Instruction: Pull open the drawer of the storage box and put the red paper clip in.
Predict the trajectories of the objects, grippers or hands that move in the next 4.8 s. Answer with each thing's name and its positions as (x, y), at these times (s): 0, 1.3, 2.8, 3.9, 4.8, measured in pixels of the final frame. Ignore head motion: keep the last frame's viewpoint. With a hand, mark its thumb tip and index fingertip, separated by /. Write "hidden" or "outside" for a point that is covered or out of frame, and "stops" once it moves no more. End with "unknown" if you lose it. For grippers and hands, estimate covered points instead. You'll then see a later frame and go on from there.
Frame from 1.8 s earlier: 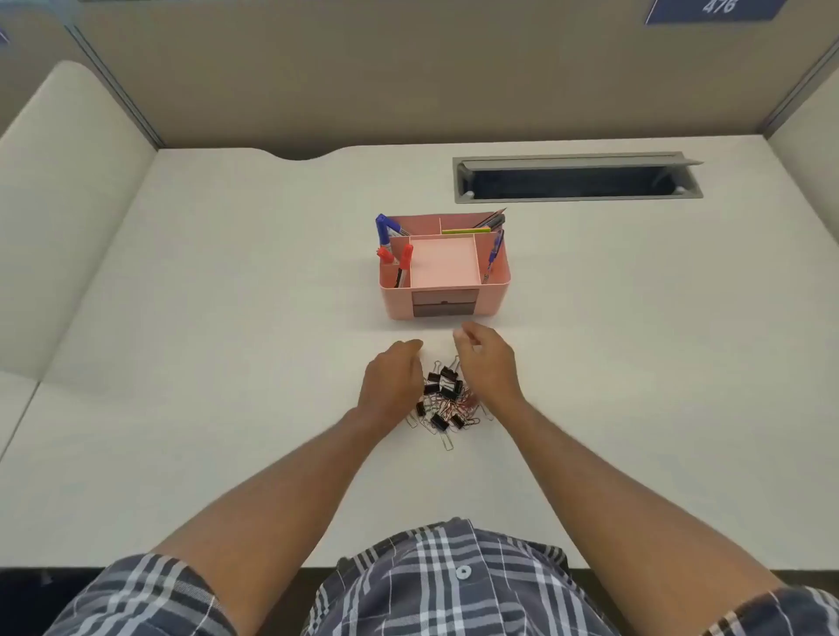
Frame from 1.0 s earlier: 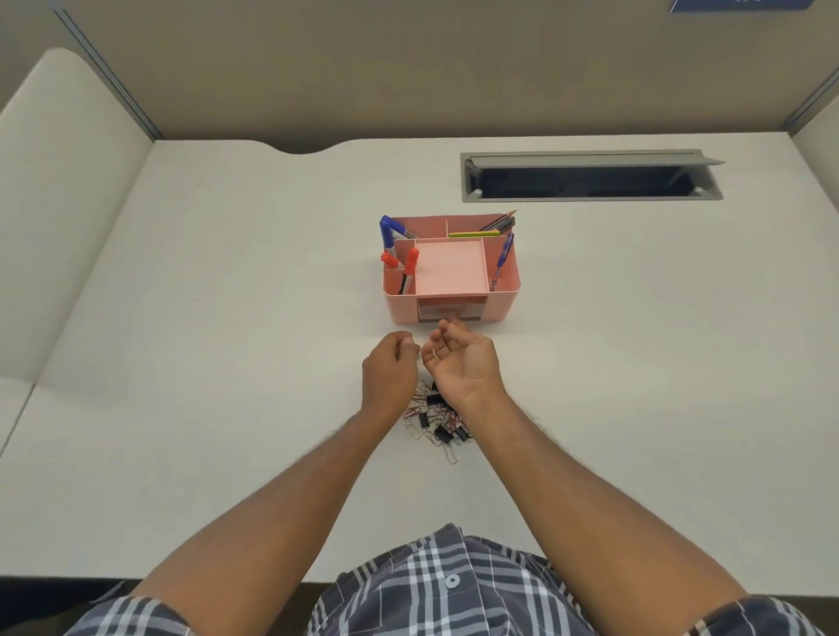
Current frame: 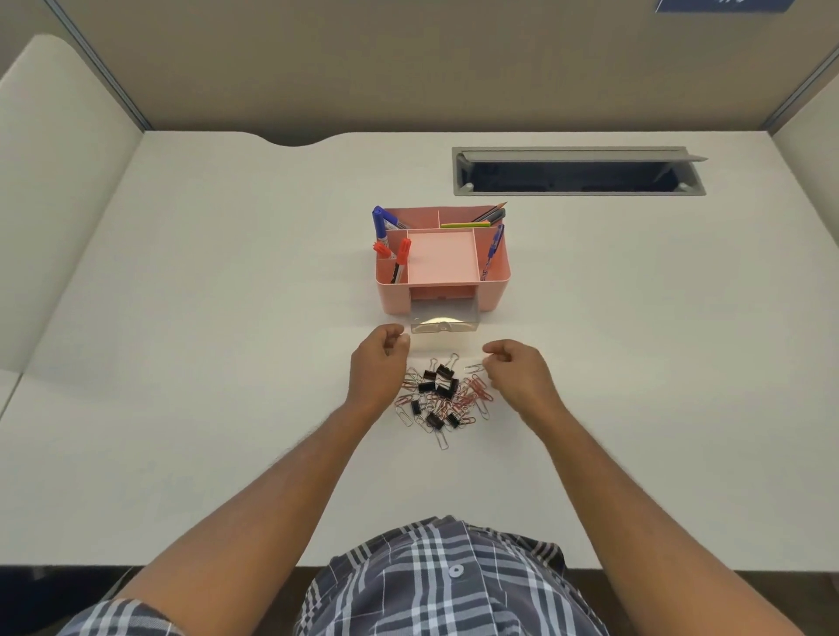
left hand: (405, 335)/(406, 330) (405, 382)/(415, 365) (408, 362)/(413, 359) (408, 381)/(414, 382) (417, 298)/(430, 295)
right hand: (496, 361)/(484, 350) (485, 383)/(472, 379) (482, 360)/(475, 352) (481, 373)/(470, 372) (467, 296)/(450, 287)

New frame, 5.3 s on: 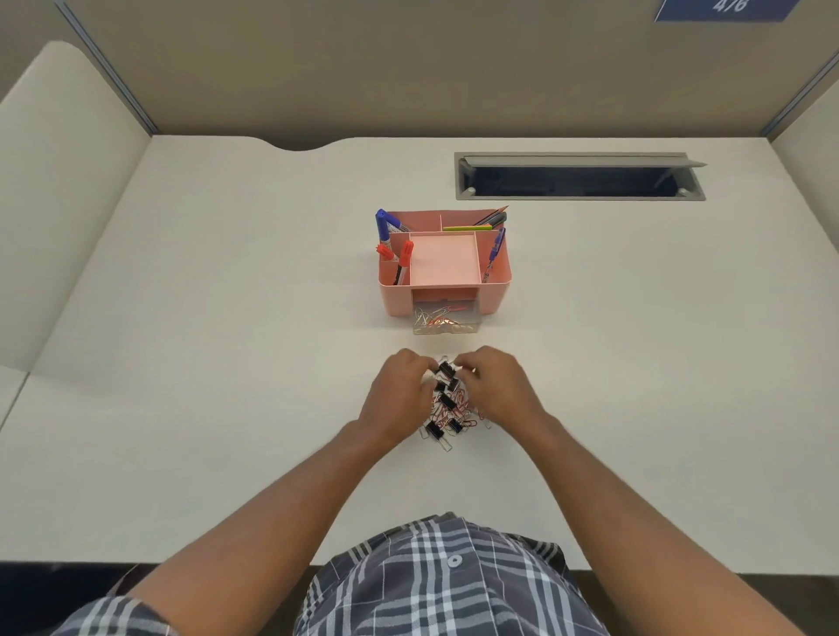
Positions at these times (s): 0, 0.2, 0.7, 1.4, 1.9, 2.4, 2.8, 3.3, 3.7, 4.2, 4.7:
black binder clip: (446, 370) (445, 367) (470, 358) hidden hidden hidden hidden hidden hidden hidden (476, 365)
black binder clip: (429, 386) (429, 386) (429, 386) (429, 386) (429, 386) (429, 386) (433, 390) (438, 384) (441, 371) (462, 377) (462, 377)
left hand: (430, 378)/(434, 366) (432, 386)/(438, 378) (425, 381)/(431, 377) (397, 378)/(407, 371) (400, 383)/(409, 382) (418, 388)/(417, 383) (413, 386)/(412, 389) (430, 391)/(428, 371) (424, 390)/(424, 370) (425, 383)/(420, 386) (416, 344)/(419, 344)
right hand: (462, 370)/(457, 368) (446, 372)/(452, 370) (472, 365)/(473, 353) (455, 365)/(460, 371) (456, 372)/(458, 378) (442, 378)/(430, 370) (447, 381)/(438, 380) (456, 381)/(447, 378) (456, 374)/(450, 375) (480, 378)/(471, 372) (481, 316)/(474, 316)

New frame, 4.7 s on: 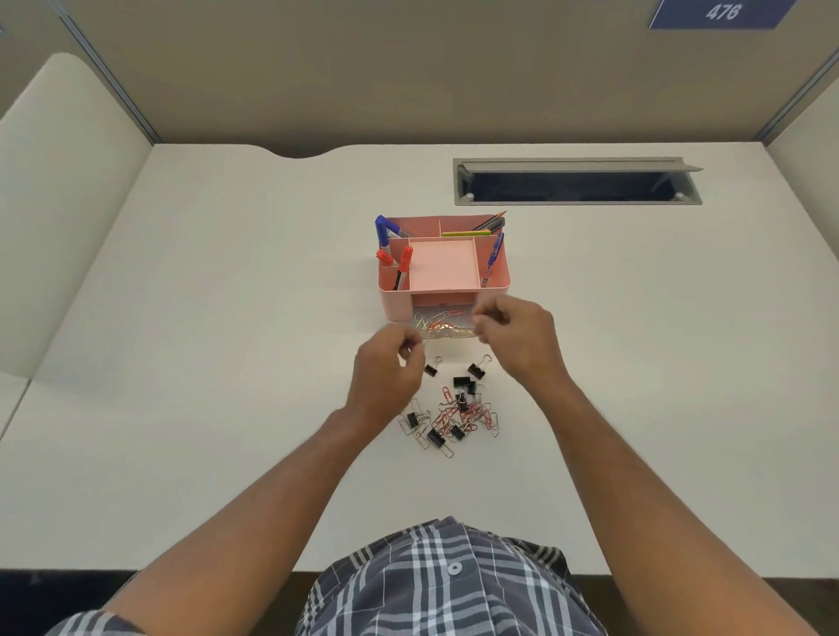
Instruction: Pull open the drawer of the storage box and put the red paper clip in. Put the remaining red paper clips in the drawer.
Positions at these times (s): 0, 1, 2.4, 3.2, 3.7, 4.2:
left hand: (416, 349)/(419, 348) (402, 404)/(386, 400) (404, 392)/(400, 388) (398, 392)/(404, 393) (424, 311)/(434, 310) (403, 393)/(402, 379)
right hand: (480, 320)/(474, 320) (446, 402)/(454, 394) (450, 388)/(453, 391) (453, 396)/(444, 398) (466, 305)/(453, 303) (451, 400)/(458, 405)

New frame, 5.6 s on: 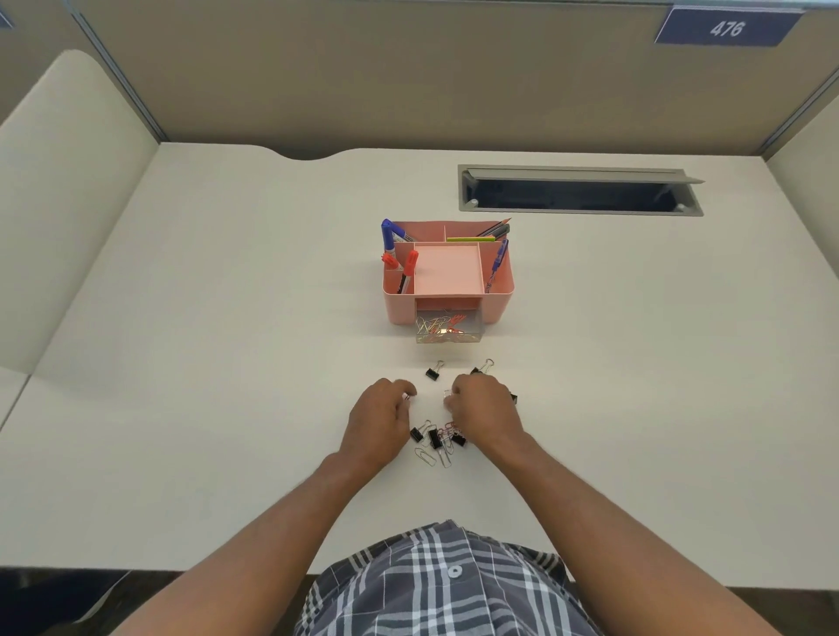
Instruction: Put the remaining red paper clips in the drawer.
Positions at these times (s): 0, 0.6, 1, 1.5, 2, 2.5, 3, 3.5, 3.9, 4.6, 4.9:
left hand: (400, 400)/(414, 394) (413, 356)/(420, 355) (427, 308)/(435, 304) (420, 337)/(422, 327) (446, 409)/(442, 395) (428, 408)/(431, 409) (447, 403)/(449, 392) (441, 402)/(437, 407) (431, 352)/(430, 359) (429, 386)/(426, 379) (437, 399)/(429, 399)
right hand: (457, 395)/(465, 404) (459, 349)/(461, 361) (462, 310)/(455, 313) (501, 367)/(488, 363) (480, 416)/(476, 406) (475, 403)/(470, 405) (473, 398)/(467, 396) (474, 397)/(469, 396) (478, 340)/(468, 339) (479, 382)/(472, 380) (467, 410)/(469, 410)

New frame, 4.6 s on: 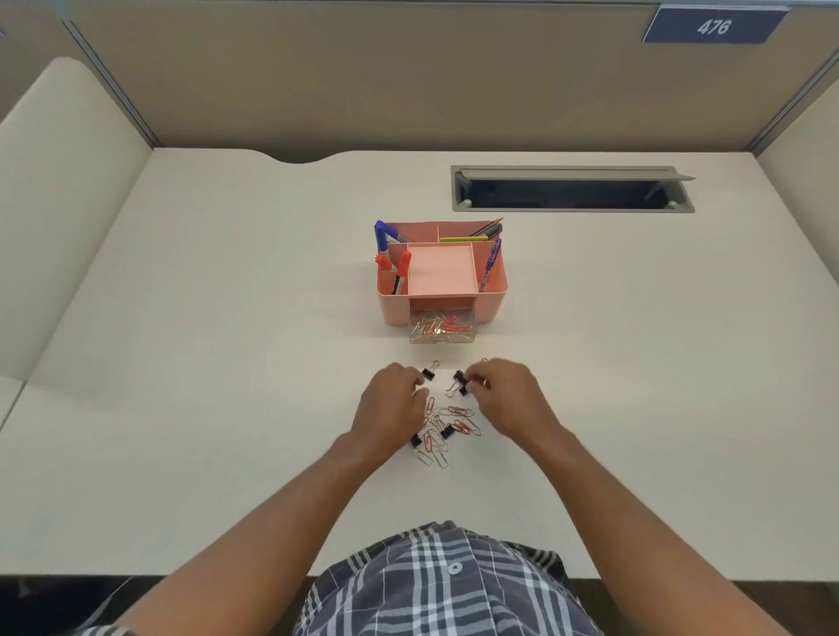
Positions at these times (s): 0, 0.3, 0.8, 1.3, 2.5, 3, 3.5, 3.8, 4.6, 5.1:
black binder clip: (447, 431) (447, 431) (447, 431) (447, 431) (447, 431) (446, 434) (475, 391) stops
black binder clip: (416, 441) (416, 441) (416, 441) (416, 441) (416, 441) (416, 441) (416, 441) (416, 441) (395, 396) (394, 394)
black binder clip: (406, 431) (406, 431) (406, 431) (406, 431) (406, 431) (406, 431) (405, 399) (417, 394) stops
black binder clip: (460, 378) (460, 378) (460, 378) (460, 378) (440, 383) stops
left hand: (424, 386)/(421, 379) (432, 398)/(424, 399) (426, 402)/(426, 408) (421, 321)/(430, 321) (420, 402)/(434, 382) (388, 434)/(401, 406) (410, 402)/(410, 389) (418, 401)/(420, 388) (393, 391)/(397, 390) (415, 407)/(418, 403)
right hand: (473, 381)/(466, 379) (463, 410)/(464, 409) (466, 409)/(465, 416) (468, 317)/(457, 316) (489, 396)/(471, 371) (440, 442)/(434, 418) (483, 393)/(470, 382) (474, 395)/(467, 385) (468, 413)/(460, 414) (466, 335)/(457, 332)

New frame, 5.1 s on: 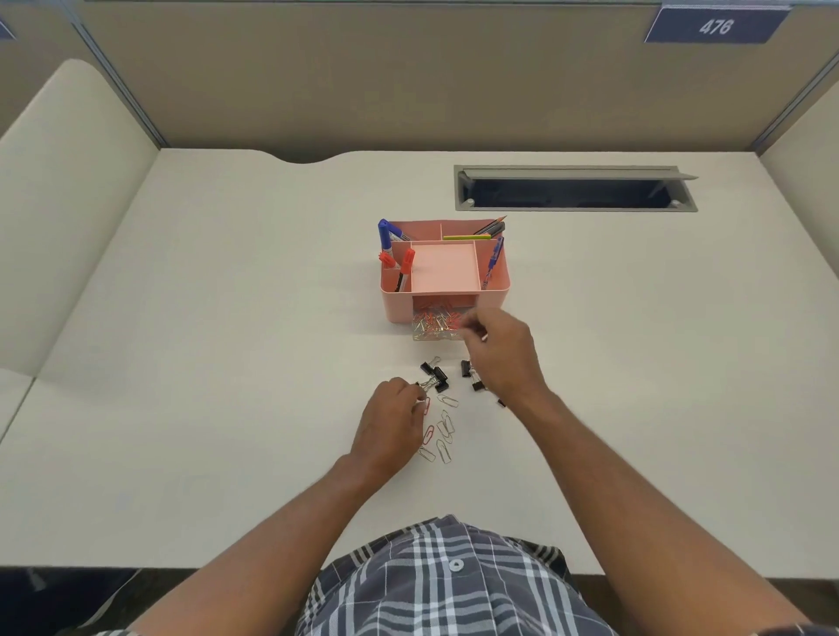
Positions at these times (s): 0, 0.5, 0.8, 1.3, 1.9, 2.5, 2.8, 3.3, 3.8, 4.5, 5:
left hand: (418, 403)/(421, 399) (396, 440)/(403, 411) (400, 430)/(405, 413) (414, 420)/(420, 415) (419, 421)/(419, 419) (418, 425)/(417, 428) (419, 378)/(424, 380) (425, 310)/(439, 303) (433, 455)/(425, 412) (426, 421)/(425, 406) (420, 418)/(424, 420)
right hand: (469, 331)/(460, 329) (461, 334)/(453, 336) (449, 414)/(453, 407) (454, 413)/(448, 410) (458, 411)/(447, 411) (454, 408)/(445, 408) (460, 362)/(451, 360) (467, 303)/(449, 301) (444, 451)/(457, 425) (458, 415)/(453, 418) (457, 424)/(452, 421)

